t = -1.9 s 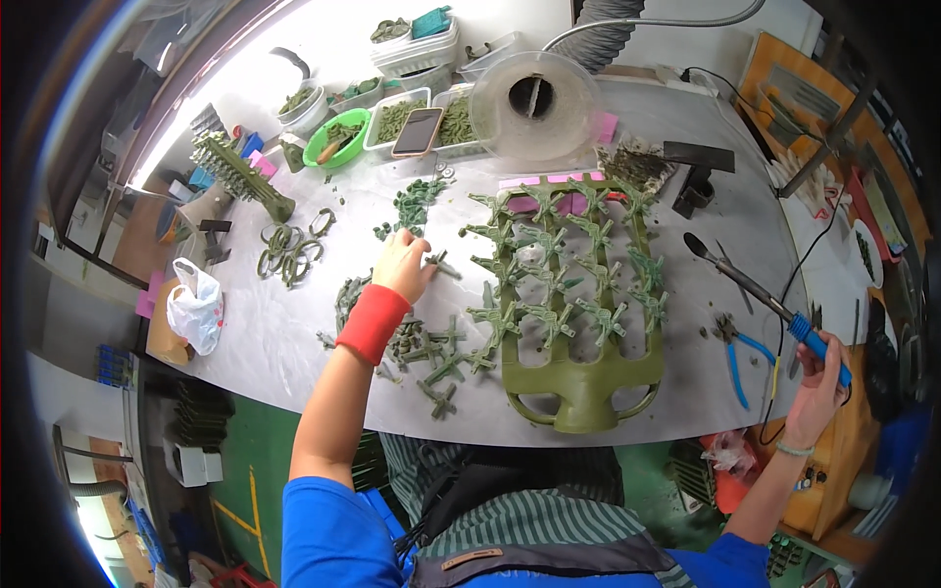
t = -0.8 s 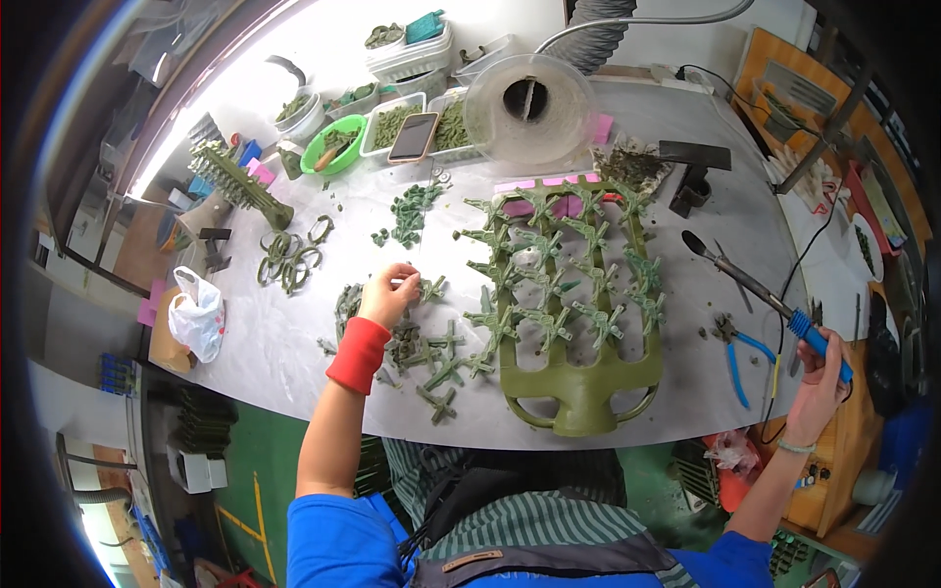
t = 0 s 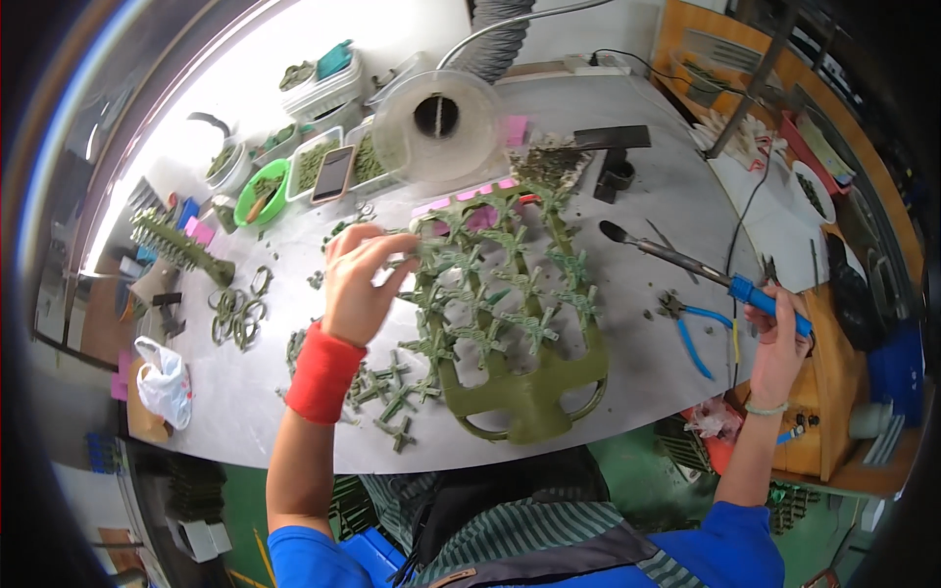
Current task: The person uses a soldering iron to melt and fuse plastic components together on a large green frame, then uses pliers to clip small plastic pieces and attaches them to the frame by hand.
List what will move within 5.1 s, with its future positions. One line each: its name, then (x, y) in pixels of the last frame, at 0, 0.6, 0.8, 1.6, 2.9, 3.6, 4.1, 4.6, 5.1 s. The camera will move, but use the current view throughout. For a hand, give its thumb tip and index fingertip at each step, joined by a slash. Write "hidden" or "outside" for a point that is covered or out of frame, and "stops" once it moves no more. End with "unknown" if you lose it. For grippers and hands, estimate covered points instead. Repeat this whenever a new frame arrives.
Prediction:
blue-handled soldering iron: (718, 278) (717, 278) (710, 275) (677, 260) (640, 144) stops
large green frame with cross pieces: (503, 312) (503, 312) (503, 312) (503, 312) (503, 312) (503, 303) (494, 294) (466, 282) (499, 298)
left hand: (407, 267)/(410, 243) (534, 237)/(546, 223) (532, 237)/(543, 223) (534, 236)/(540, 220) (404, 450)/(414, 440) (491, 427)/(496, 403) (479, 435)/(481, 402) (439, 427)/(444, 397) (440, 432)/(447, 406)
right hand: (781, 300)/(772, 291) (773, 302)/(760, 297) (764, 294)/(749, 291) (730, 268)/(716, 264) (690, 135)/(679, 141) (640, 367)/(641, 370) (643, 366)/(642, 366) (697, 282)/(692, 268) (526, 124)/(539, 131)

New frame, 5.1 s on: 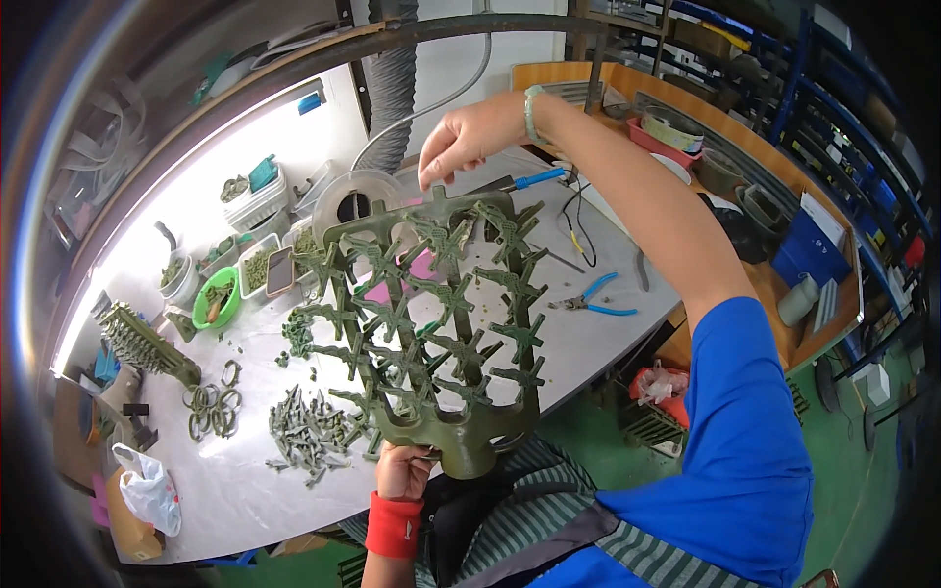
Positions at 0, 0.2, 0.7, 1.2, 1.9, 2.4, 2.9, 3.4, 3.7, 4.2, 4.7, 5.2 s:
large green frame with cross pieces: (435, 326) (445, 327) (529, 292) (764, 336) (711, 479) (650, 498) (648, 520) hidden hidden hidden hidden hidden
left hand: (421, 450)/(420, 425) (425, 451)/(423, 426) (465, 403)/(465, 371) (510, 432)/(524, 425) (528, 448)/(538, 444) (531, 452)/(539, 448) (651, 441)/(651, 424) (527, 343)/(526, 351) (412, 302)/(420, 312) (423, 506)/(401, 510) outside outside
right hand: (427, 184)/(434, 190) (439, 193)/(457, 207) (572, 208)/(601, 184) (847, 310)/(862, 306) (731, 484)/(735, 496) (645, 501)/(644, 509) (654, 511)/(648, 510) (624, 439)/(617, 446) (549, 397)/(543, 406) (464, 414)/(461, 415) (437, 477)/(430, 480) (452, 531)/(446, 531)

